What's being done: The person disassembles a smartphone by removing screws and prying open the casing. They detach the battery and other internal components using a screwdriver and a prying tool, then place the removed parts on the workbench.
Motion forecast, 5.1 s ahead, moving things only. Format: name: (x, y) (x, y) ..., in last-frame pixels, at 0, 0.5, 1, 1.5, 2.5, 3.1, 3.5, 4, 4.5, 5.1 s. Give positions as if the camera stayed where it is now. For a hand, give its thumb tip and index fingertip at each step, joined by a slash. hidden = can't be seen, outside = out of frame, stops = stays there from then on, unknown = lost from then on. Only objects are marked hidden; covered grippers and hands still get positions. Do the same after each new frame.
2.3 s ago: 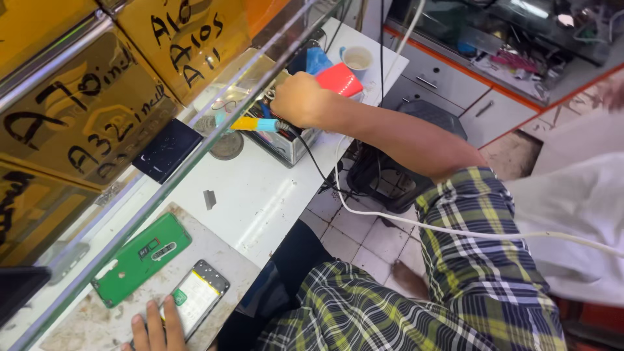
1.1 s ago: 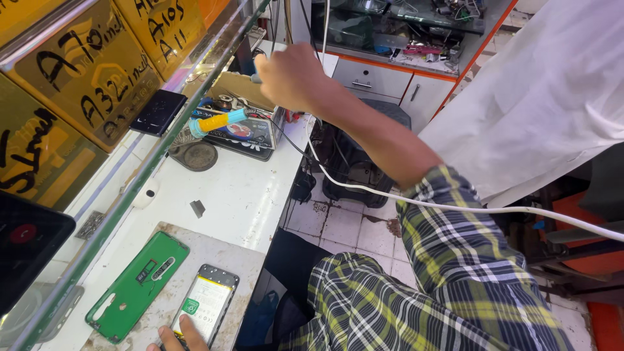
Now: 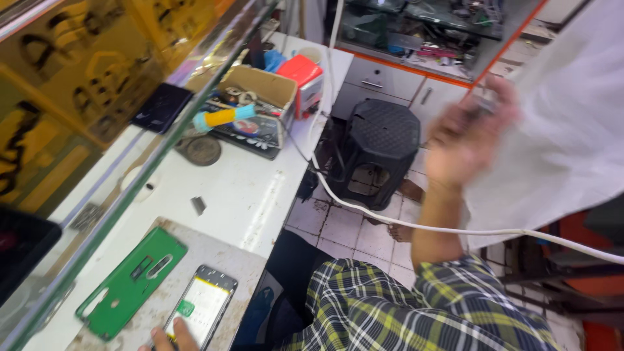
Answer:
grey precision screwdriver: (478, 110) (329, 336) (297, 313) (332, 211) (363, 201) (325, 202) (331, 189) (408, 155) (312, 291) (283, 217)
black power cable: (320, 133) (320, 133) (320, 133) (320, 133) (360, 167) (305, 181) (319, 177) (330, 162) stops
left hand: (215, 334)/(175, 306) outside/(175, 325) outside/(170, 334) outside/(170, 338) outside/(170, 339) outside/(170, 336) outside/(171, 337) outside/(172, 337) outside/(168, 334) outside/(165, 339)
right hand: (506, 114)/(488, 94) (338, 319)/outside (288, 295)/(277, 319) (316, 214)/(321, 214) (355, 173)/(346, 164) (314, 197)/(311, 188) (318, 194)/(312, 175) (388, 139)/(397, 132) (296, 280)/(289, 293) (265, 230)/(263, 206)

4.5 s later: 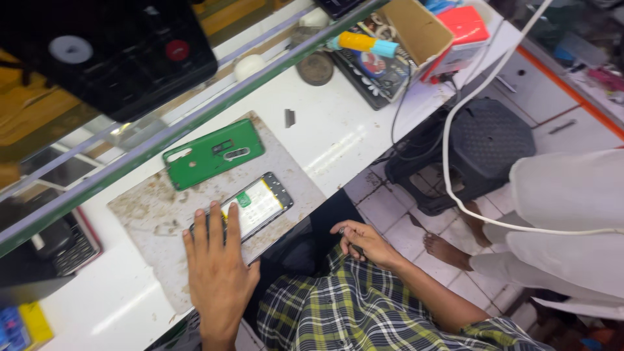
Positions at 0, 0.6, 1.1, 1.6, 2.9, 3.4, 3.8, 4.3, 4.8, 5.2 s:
grey precision screwdriver: (351, 242) (374, 160) (295, 173) (281, 65) (273, 187) (272, 173) (241, 196) (205, 226) (195, 242) (191, 248)
left hand: (254, 261)/(231, 203) (252, 263)/(229, 206) (250, 262)/(225, 208) (251, 262)/(222, 209) (245, 265)/(220, 214) (249, 264)/(224, 215) (251, 265)/(170, 228) (252, 266)/(187, 229) (246, 265)/(170, 235) (248, 262)/(177, 232)
right hand: (342, 224)/(329, 231) (350, 163)/(362, 139) (294, 177)/(289, 155) (220, 62)/(252, 11) (271, 195)/(263, 185) (269, 179)/(272, 146) (237, 204)/(237, 170) (199, 237)/(191, 209) (201, 239)/(180, 237) (190, 259)/(172, 250)

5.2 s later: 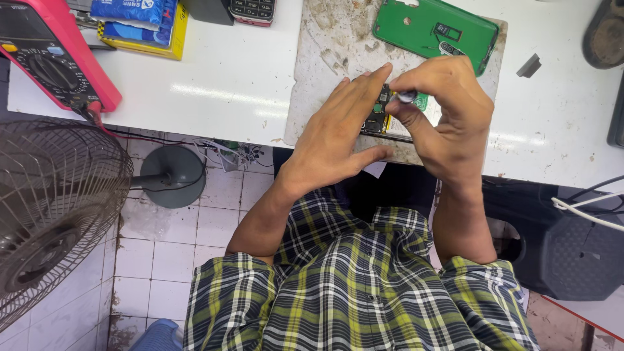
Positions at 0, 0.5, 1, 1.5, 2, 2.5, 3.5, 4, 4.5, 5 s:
grey precision screwdriver: (404, 96) (400, 96) (425, 91) (415, 112) (409, 123) (405, 125) (400, 119) (386, 128) (391, 130) (381, 114)
left hand: (393, 154)/(384, 67) (397, 153)/(387, 70) (384, 127)/(382, 94) (373, 131)/(386, 119) (373, 131)/(388, 119) (362, 117)/(386, 96) (354, 124)/(377, 118) (351, 124)/(377, 112) (338, 111)/(365, 94) (333, 126)/(361, 112)
right hand: (383, 103)/(393, 80) (400, 103)/(408, 78) (422, 87)/(437, 65) (411, 106)/(422, 88) (411, 123)/(411, 101) (398, 129)/(399, 109) (401, 115)/(403, 102) (397, 130)/(388, 110) (390, 138)/(382, 113) (382, 112)/(384, 100)

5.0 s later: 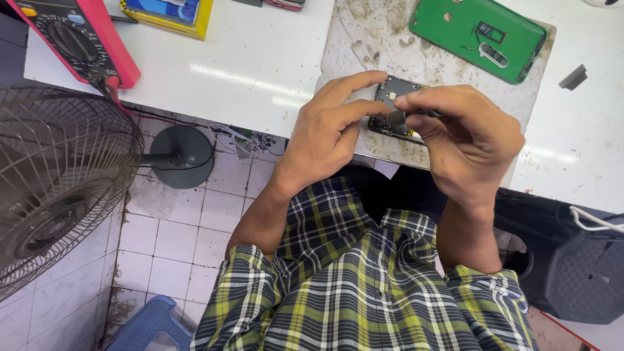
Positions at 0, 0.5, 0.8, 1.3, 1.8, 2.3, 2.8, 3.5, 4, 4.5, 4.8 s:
grey precision screwdriver: (409, 114) (406, 110) (401, 112) (390, 116) (423, 100) (420, 102) (405, 100) (440, 98) (447, 101) (447, 110) (455, 115)
left hand: (353, 122)/(386, 110) (356, 118)/(379, 108) (355, 117)/(380, 109) (349, 116)/(381, 94) (357, 120)/(389, 102) (362, 121)/(393, 102) (359, 116)/(388, 88) (352, 117)/(384, 87) (362, 111)/(388, 78) (374, 117)/(384, 79) (378, 115)/(386, 80)
right hand: (410, 112)/(415, 99) (405, 104)/(406, 97) (393, 111)/(399, 93) (383, 124)/(380, 102) (419, 97)/(431, 80) (411, 96)/(424, 80) (411, 110)/(403, 88) (433, 97)/(451, 76) (444, 95)/(461, 75) (453, 99)/(453, 94) (460, 104)/(463, 94)

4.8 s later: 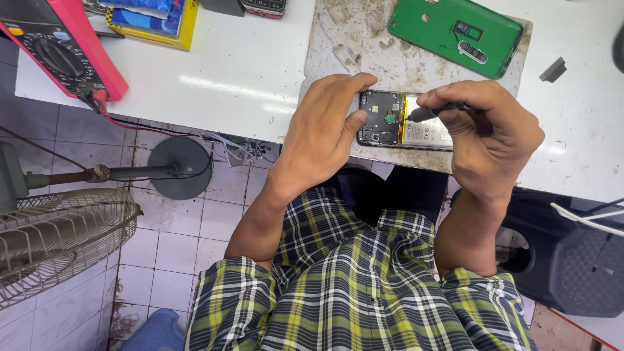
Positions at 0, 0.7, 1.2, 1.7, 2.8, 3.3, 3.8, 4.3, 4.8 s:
grey precision screwdriver: (438, 109) (427, 106) (436, 102) (454, 106) hidden (416, 67) (442, 81) (402, 81) (390, 79)
opened smartphone with exposed battery: (416, 121) (422, 120) (430, 121) (431, 121) (405, 124) (401, 114) (423, 119) stops
left hand: (364, 114)/(369, 79) (366, 113)/(377, 78) (371, 116)/(383, 81) (373, 114)/(386, 78) (351, 118)/(357, 86) (356, 111)/(358, 77) (364, 112)/(377, 73) (362, 110)/(374, 84) (361, 112)/(374, 77)
right hand: (442, 98)/(443, 89) (420, 117)/(428, 88) (436, 110)/(439, 80) (448, 98)/(461, 82) (450, 129)/(421, 72) (400, 82)/(415, 43) (431, 79)/(441, 55) (399, 78)/(404, 55) (391, 78)/(382, 57)

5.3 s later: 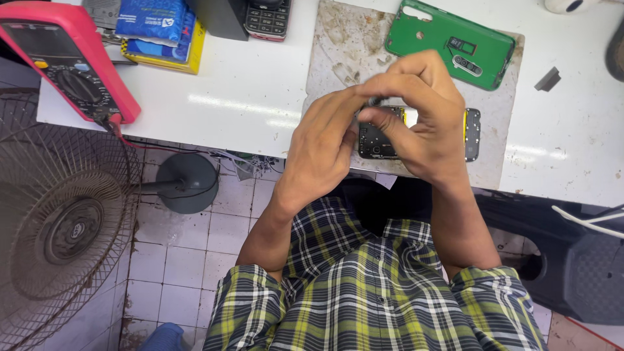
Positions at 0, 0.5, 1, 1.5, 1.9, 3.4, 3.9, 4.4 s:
grey precision screwdriver: (375, 101) (384, 94) (394, 109) (383, 109) hidden (396, 88) (386, 91) (388, 89)
left hand: (350, 130)/(363, 91) (351, 132)/(367, 98) (353, 134)/(373, 108) (351, 135)/(371, 105) (353, 133)/(366, 107) (355, 128)/(374, 96) (358, 124)/(372, 95) (362, 123)/(371, 90)
right hand: (371, 106)/(363, 84) (378, 106)/(377, 81) (390, 106)/(390, 92) (389, 112)/(374, 91) (394, 129)/(365, 102) (398, 81)/(397, 68) (391, 89)/(382, 71) (385, 83)/(372, 61)

